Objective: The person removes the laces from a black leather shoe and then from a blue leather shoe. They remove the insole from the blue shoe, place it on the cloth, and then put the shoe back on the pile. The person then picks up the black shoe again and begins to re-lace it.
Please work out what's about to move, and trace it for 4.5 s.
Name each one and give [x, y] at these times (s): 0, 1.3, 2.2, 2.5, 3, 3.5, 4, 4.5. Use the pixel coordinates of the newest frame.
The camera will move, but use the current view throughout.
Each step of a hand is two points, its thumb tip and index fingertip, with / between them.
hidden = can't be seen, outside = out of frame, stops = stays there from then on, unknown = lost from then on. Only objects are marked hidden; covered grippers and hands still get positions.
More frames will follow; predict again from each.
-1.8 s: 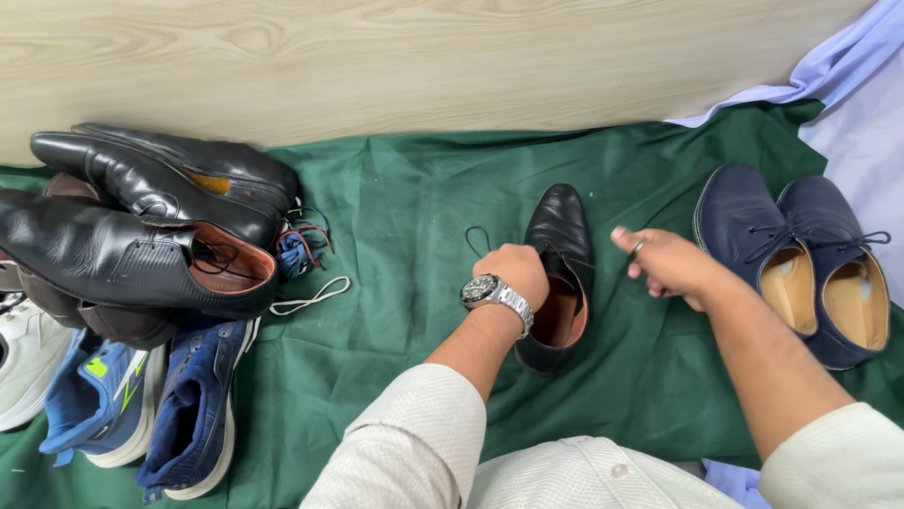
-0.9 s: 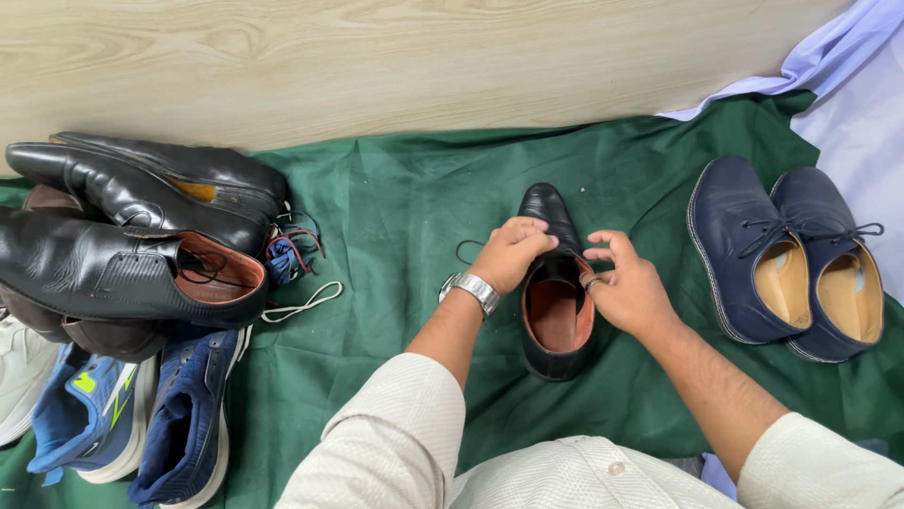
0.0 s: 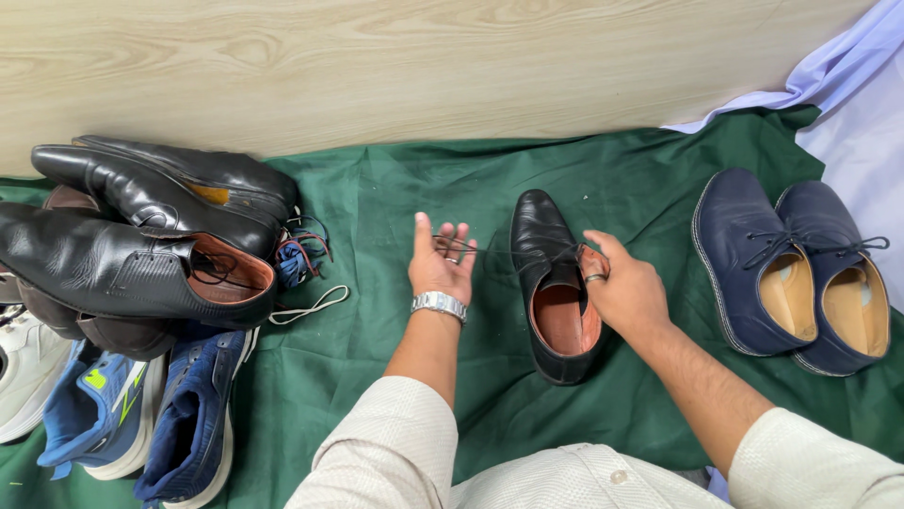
black leather dress shoe: [552, 279] [551, 283] [551, 280] [555, 281] [563, 282] [554, 279] [558, 298] [544, 280]
thin black shoelace: [477, 250] [445, 268] [561, 255] [639, 225] [456, 254] [533, 247] [458, 254] [520, 248]
left hand: [419, 217]/[439, 229] [547, 280]/[522, 254] [522, 279]/[509, 252] [532, 277]/[543, 243] [555, 268]/[555, 264] [519, 247]/[523, 242] [552, 274]/[559, 255] [508, 239]/[514, 238]
right hand: [590, 263]/[592, 240] [556, 280]/[552, 256] [635, 222]/[629, 227] [665, 178]/[653, 209] [613, 222]/[632, 209] [555, 247]/[550, 249] [525, 202]/[523, 216] [539, 259]/[543, 233]

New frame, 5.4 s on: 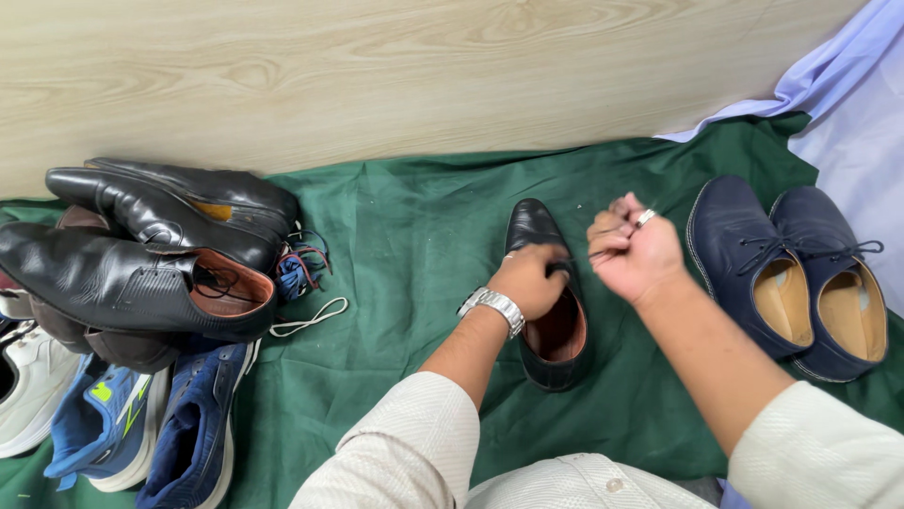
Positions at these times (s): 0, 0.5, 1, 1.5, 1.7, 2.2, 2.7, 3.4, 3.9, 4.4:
thin black shoelace: [605, 245] [581, 257] [560, 268] [566, 302] [572, 313] hidden hidden hidden hidden hidden
left hand: [563, 269]/[558, 247] [561, 252]/[563, 252] [541, 302]/[528, 245] [520, 296]/[517, 283] [528, 298]/[524, 288] [530, 275]/[523, 276] [569, 354]/[564, 352] [582, 362]/[573, 333] [580, 364]/[579, 337] [578, 333]/[572, 312]
right hand: [626, 189]/[629, 210] [557, 274]/[541, 226] [568, 253]/[557, 257] [551, 260]/[546, 276] [556, 271]/[549, 276] [549, 283]/[563, 289] [601, 345]/[611, 363] [584, 332]/[604, 352] [593, 341]/[610, 351] [594, 325]/[603, 333]

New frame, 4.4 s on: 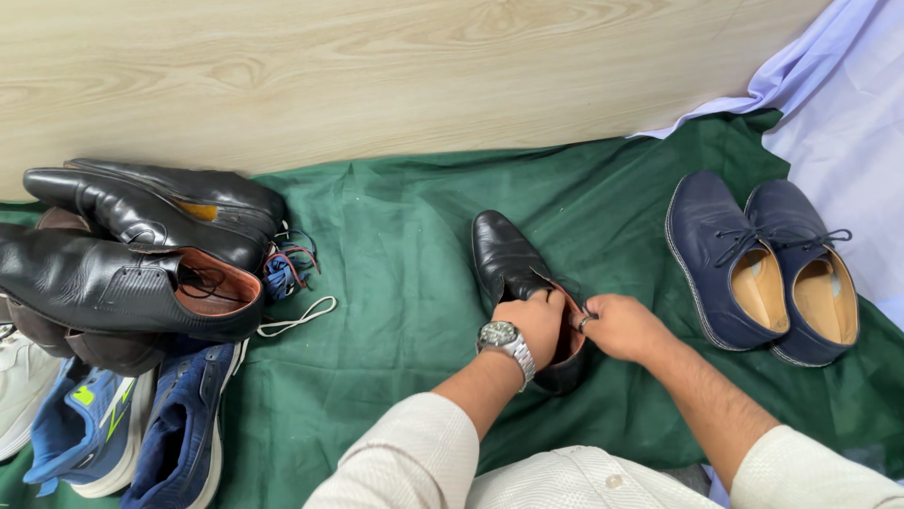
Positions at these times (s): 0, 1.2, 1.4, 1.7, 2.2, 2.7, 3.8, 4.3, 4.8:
black leather dress shoe: [525, 288] [517, 301] [511, 312] [503, 316] [450, 335] [155, 241] [28, 215] [71, 212] [71, 212]
left hand: [561, 327]/[555, 307] [523, 285]/[524, 281] [507, 290]/[512, 285] [505, 299]/[508, 296] [454, 316]/[460, 307] [91, 261]/[30, 248] [120, 209]/[88, 224] [358, 304]/[386, 299] [523, 286]/[551, 298]
right hand: [577, 320]/[586, 327] [505, 311]/[500, 310] [533, 359]/[532, 346] [506, 331]/[504, 330] [491, 333]/[489, 276] [235, 242]/[187, 203] [136, 195]/[179, 174] [440, 244]/[400, 270] [658, 291]/[634, 289]

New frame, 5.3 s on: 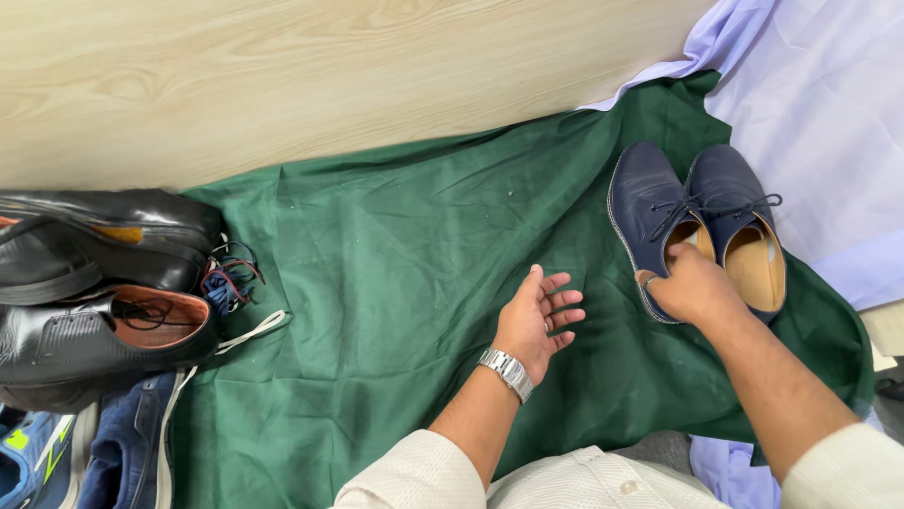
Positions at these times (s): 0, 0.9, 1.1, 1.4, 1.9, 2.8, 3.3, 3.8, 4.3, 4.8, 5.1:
navy blue leather shoe: [658, 226] [503, 295] [489, 310] [493, 327] [494, 331] [506, 336] [491, 351] [496, 346] [481, 349] stops
navy blue shoelace: [675, 211] [675, 211] [675, 211] [509, 298] [517, 296] [536, 282] [497, 327] [510, 326] [499, 328] [518, 322] [491, 324]
left hand: [535, 269]/[569, 280] [505, 309]/[491, 288] [491, 317]/[483, 304] [492, 316]/[488, 305] [504, 318]/[497, 317] [508, 324]/[493, 326] [431, 301]/[429, 324] [505, 364]/[485, 308] [478, 363]/[484, 323] [512, 336]/[512, 324] [505, 326]/[500, 324]
right hand: [642, 278]/[681, 250] [514, 376]/[512, 334] [501, 391]/[497, 347] [528, 310]/[522, 299] [519, 284]/[516, 292] [581, 216]/[577, 231] [574, 220]/[565, 223] [531, 339]/[502, 292] [515, 340]/[511, 297] [530, 325]/[536, 322] [529, 328]/[529, 318]

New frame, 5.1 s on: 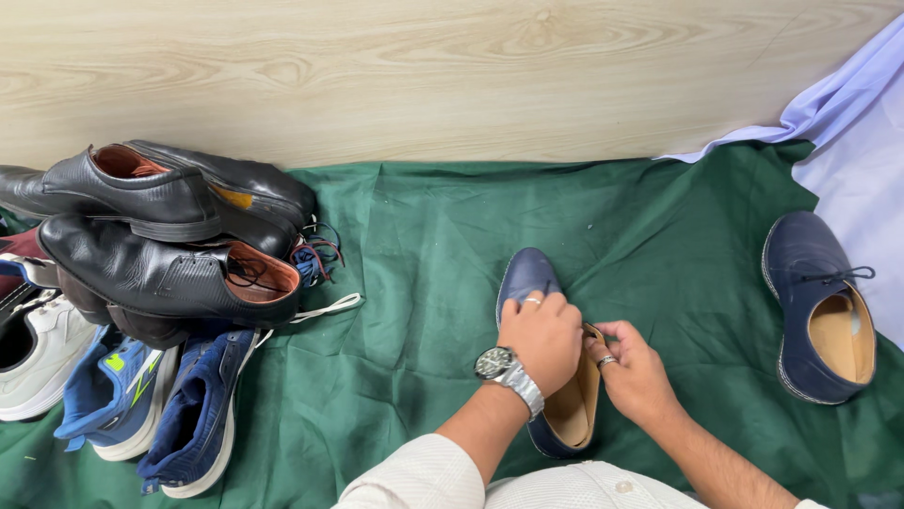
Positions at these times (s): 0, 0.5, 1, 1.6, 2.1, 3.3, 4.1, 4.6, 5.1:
navy blue shoelace: [556, 331] [516, 329] [449, 271] [577, 332] [596, 326] [493, 284] [533, 313] [555, 324] [641, 274]
left hand: [574, 331]/[569, 329] [450, 304]/[461, 303] [522, 333]/[480, 295] [554, 360]/[550, 329] [563, 362]/[549, 335] [542, 327]/[543, 326] [559, 350]/[560, 337] [559, 343]/[555, 334] [555, 344]/[553, 331]
right hand: [592, 342]/[592, 333] [590, 341]/[582, 319] [565, 343]/[558, 328] [582, 316]/[568, 313] [666, 266]/[655, 284] [581, 350]/[558, 321] [544, 290]/[536, 305] [561, 272]/[548, 284] [693, 224]/[690, 239]

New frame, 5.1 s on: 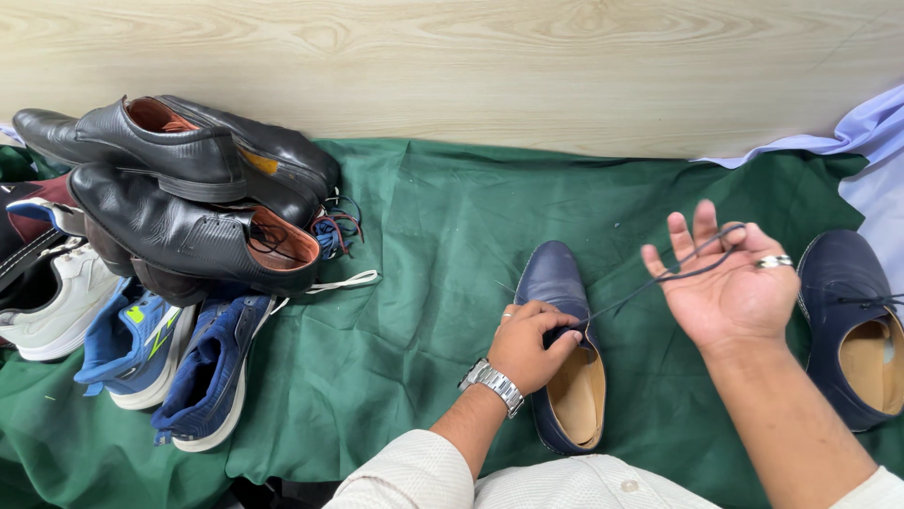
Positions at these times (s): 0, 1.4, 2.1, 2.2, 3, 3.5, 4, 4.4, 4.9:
navy blue leather shoe: [566, 346] [567, 343] [568, 333] [571, 333] stops
navy blue shoelace: [671, 274] [705, 315] hidden hidden [644, 431] [609, 411] hidden hidden hidden
left hand: [574, 337]/[572, 324] [569, 338]/[570, 318] [571, 329]/[568, 306] [570, 327]/[568, 306] [573, 326]/[574, 314] [581, 323]/[574, 311] [579, 326]/[574, 306] [575, 326]/[568, 306] [573, 331]/[565, 305]
right hand: [735, 226]/[730, 242] [715, 262]/[717, 272] [559, 380]/[585, 335] [565, 385]/[593, 335] [586, 361]/[597, 360] [572, 343]/[561, 336] [585, 381]/[585, 359] [562, 325]/[558, 312] [572, 368]/[550, 361]

